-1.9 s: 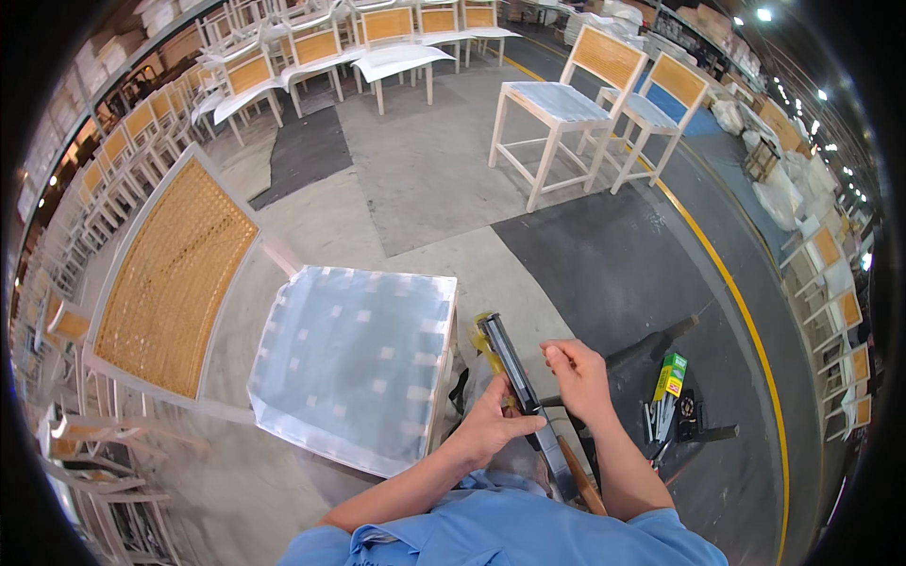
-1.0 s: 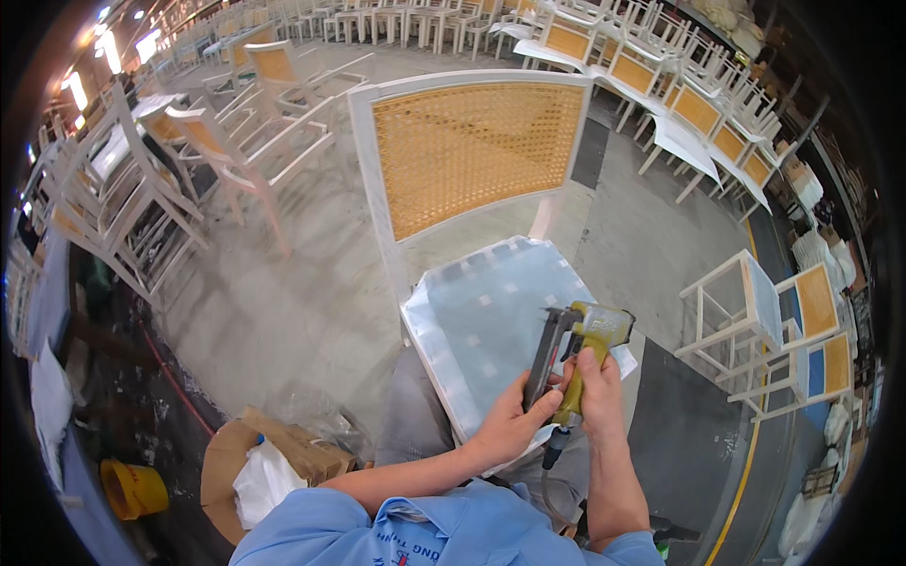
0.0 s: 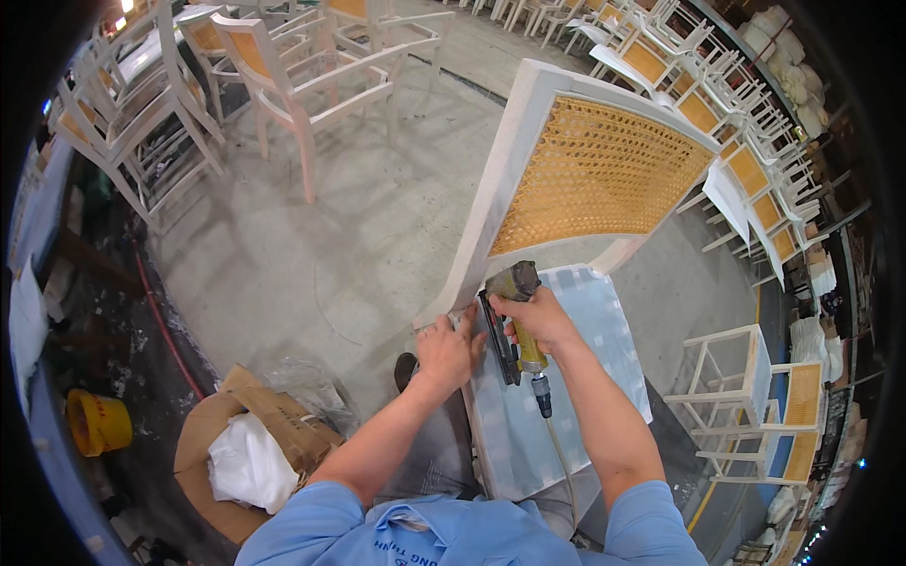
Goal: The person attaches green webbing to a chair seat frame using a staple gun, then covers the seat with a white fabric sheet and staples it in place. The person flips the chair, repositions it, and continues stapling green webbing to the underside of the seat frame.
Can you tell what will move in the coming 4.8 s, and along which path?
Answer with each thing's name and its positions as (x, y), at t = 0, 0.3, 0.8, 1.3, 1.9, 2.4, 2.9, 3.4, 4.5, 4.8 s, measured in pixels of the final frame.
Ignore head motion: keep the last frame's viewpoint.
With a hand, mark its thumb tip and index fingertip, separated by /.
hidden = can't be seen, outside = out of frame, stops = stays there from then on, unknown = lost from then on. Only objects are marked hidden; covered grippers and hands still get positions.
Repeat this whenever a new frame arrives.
yellow pneumatic staple gun: (518, 317) (513, 318) (538, 311) (573, 307) (586, 300) (584, 299) (657, 494) outside outside outside
cane-back chair with fabric-covered seat: (549, 294) (549, 294) (549, 294) (549, 294) (549, 294) (549, 294) (549, 294) (549, 294) (551, 293) (531, 249)
left hand: (482, 336)/(472, 304) (481, 342)/(470, 310) (512, 354)/(497, 311) (513, 355)/(497, 311) (510, 357)/(496, 311) (511, 357)/(497, 312) (497, 350)/(486, 304) (485, 437)/(506, 405) (579, 40)/(560, 30) (530, 15)/(513, 20)
right hand: (490, 299)/(495, 302) (486, 305)/(494, 308) (514, 289)/(519, 296) (550, 284)/(554, 291) (567, 278)/(570, 283) (562, 279)/(567, 284) (662, 474)/(664, 470) outside (619, 401)/(601, 399) (609, 338)/(600, 352)

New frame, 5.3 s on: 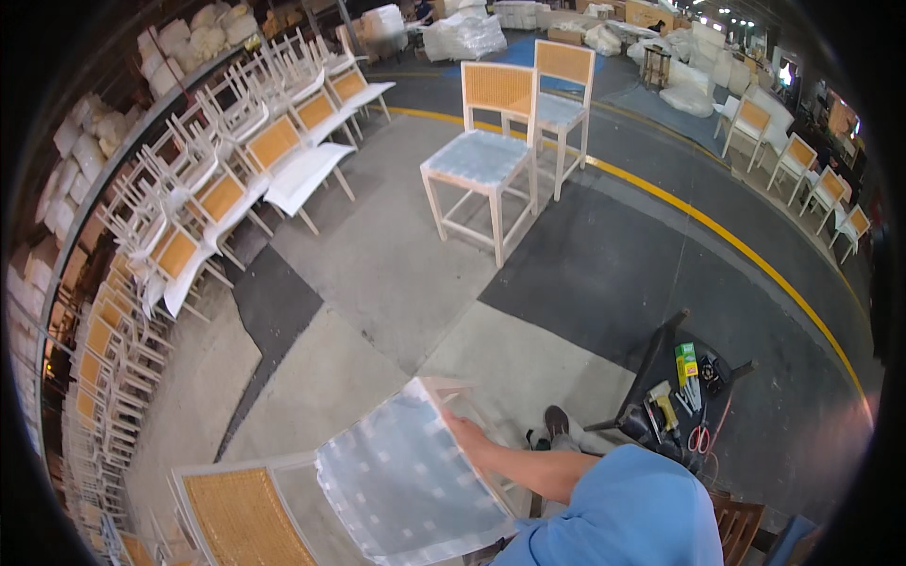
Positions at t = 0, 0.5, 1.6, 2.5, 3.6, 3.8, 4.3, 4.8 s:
cane-back chair with fabric-covered seat: (361, 492) (364, 327) (495, 205) (642, 112) (629, 107) (621, 104) (615, 105) hidden
left hand: outside/(202, 560) (103, 320)/(103, 359) (416, 76)/(395, 81) (619, 23)/(610, 20) (633, 66)/(626, 64) (627, 68)/(624, 60) (566, 146)/(562, 158) (584, 203)/(583, 216)
right hand: (447, 409)/(451, 421) (558, 308)/(517, 328) (578, 332)/(560, 330) (656, 239)/(647, 231) (655, 172)/(641, 175) (648, 160)/(637, 164) (588, 106)/(583, 116) (503, 154)/(505, 166)

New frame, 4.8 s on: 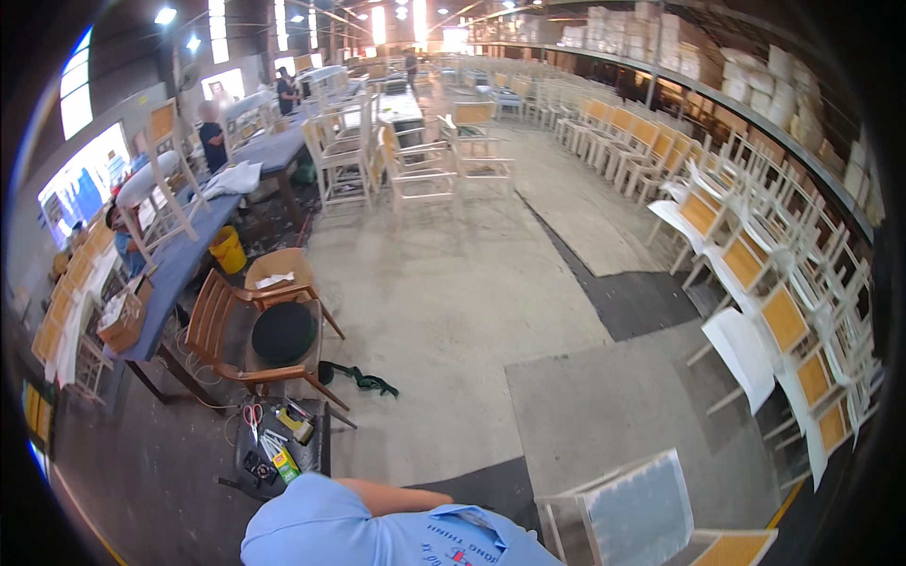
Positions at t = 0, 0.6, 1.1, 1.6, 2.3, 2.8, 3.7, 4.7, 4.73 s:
left hand: (466, 526)/(460, 523) (366, 385)/(365, 395) (340, 318)/(342, 330) (313, 220)/(316, 227) (290, 176)/(291, 181) (298, 124)/(302, 127) (303, 122)/(303, 124) stops
right hand: (611, 516)/(601, 518) (563, 374)/(567, 388) (489, 240)/(490, 250) (422, 221)/(425, 227) (365, 118)/(356, 123) (371, 123)/(365, 127) (361, 125)/(358, 127) (296, 160)/(298, 162) (294, 162)/(296, 163)

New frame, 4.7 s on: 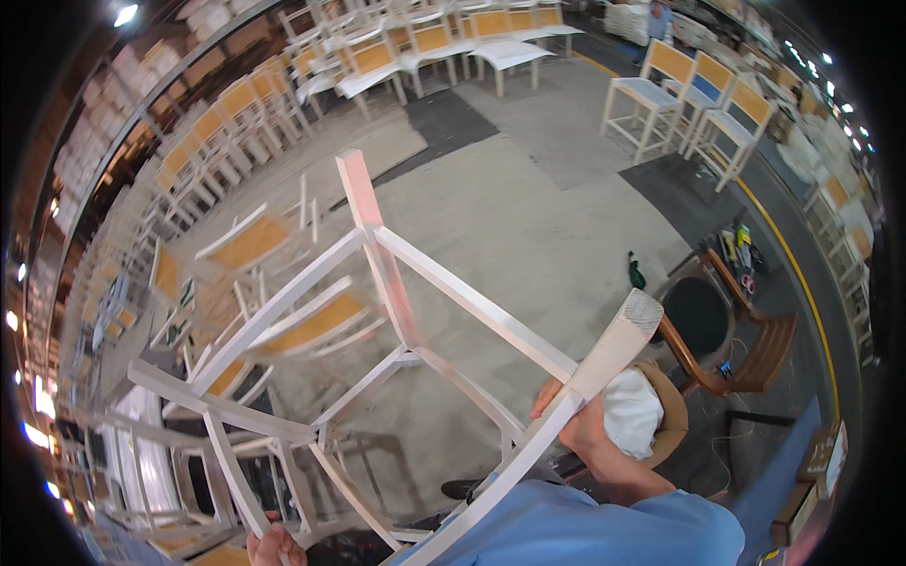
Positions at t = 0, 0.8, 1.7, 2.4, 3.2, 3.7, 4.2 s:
cane-back chair frame with open seat: (396, 403) (580, 230) (606, 117) (602, 138) (571, 131) (602, 116) (581, 127)
left hand: (273, 524)/(280, 541) (484, 179)/(484, 182) (582, 104)/(578, 102) (612, 111)/(613, 112) (514, 111)/(536, 129) (582, 75)/(593, 84) (609, 114)/(610, 119)
right hand: (585, 372)/(545, 405) (705, 348)/(689, 339) (597, 91)/(595, 82) (588, 101)/(600, 100) (609, 89)/(617, 92) (670, 135)/(681, 139) (603, 178)/(607, 208)

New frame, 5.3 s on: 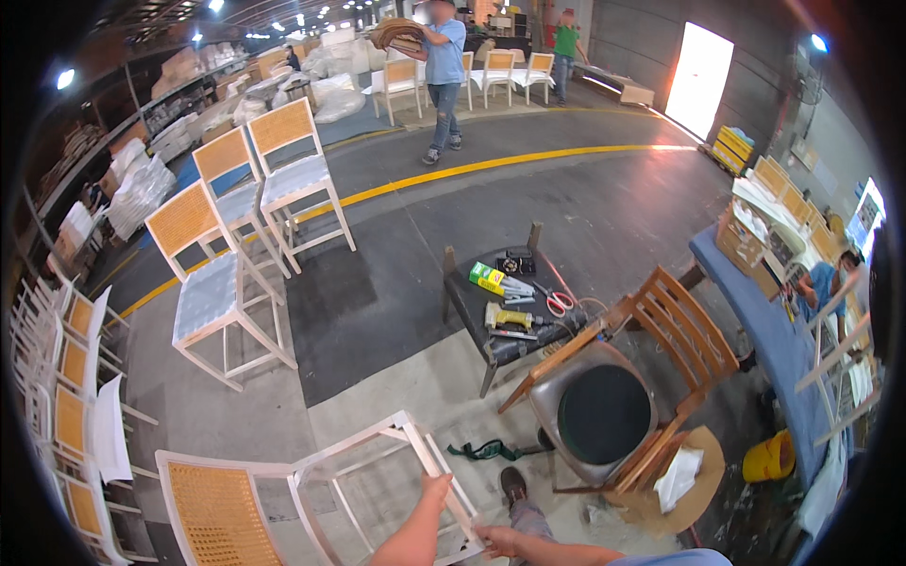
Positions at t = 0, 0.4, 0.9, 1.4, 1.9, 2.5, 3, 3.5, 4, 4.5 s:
cane-back chair frame with open seat: (340, 498) (354, 501) (359, 506) (350, 506) (347, 501) (347, 511) (354, 510) (356, 528) (382, 519) (377, 514)
left hand: (455, 467)/(434, 458) (467, 479)/(441, 472) (487, 532)/(461, 522) (472, 508)/(445, 508) (466, 504)/(458, 513) (458, 503)/(441, 516) (452, 499)/(434, 510) (452, 502)/(434, 513) (468, 497)/(450, 506) (477, 496)/(451, 502)
right hand: (472, 525)/(470, 532) (560, 481)/(561, 484) (548, 500)/(551, 488) (525, 458)/(523, 449) (542, 376)/(548, 373) (536, 373)/(543, 373) (527, 369)/(520, 368) (516, 449)/(509, 451) (470, 455)/(477, 451) (488, 475)/(482, 468)

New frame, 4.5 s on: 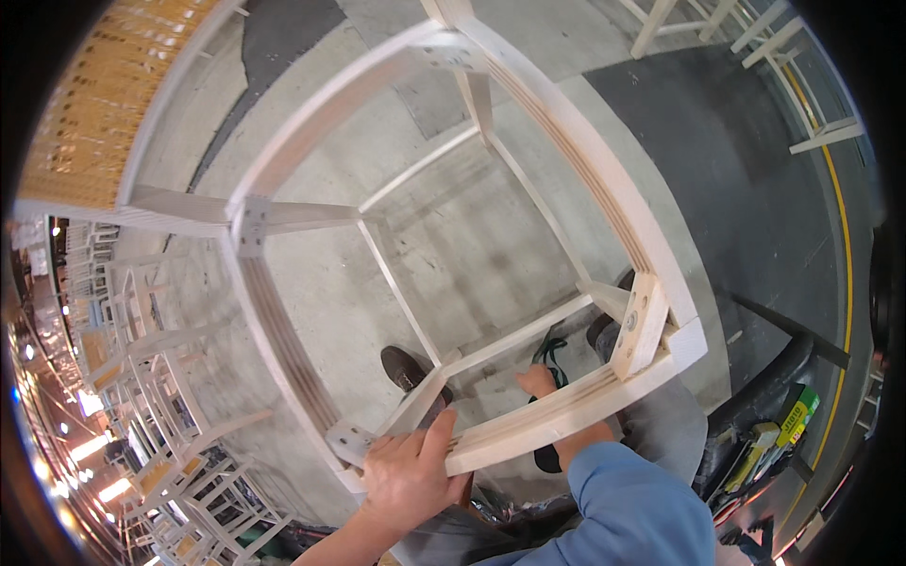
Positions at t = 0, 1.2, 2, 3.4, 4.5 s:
cane-back chair frame with open seat: (411, 233) (414, 272) (414, 343) stops
green webbing strap: (551, 364) outside hidden outside (401, 508)
left hand: (463, 459)/(451, 414) (507, 506)/(490, 461) unknown
right hand: (512, 378)/(524, 364) outside outside/(490, 564) outside (313, 309)/(316, 302)

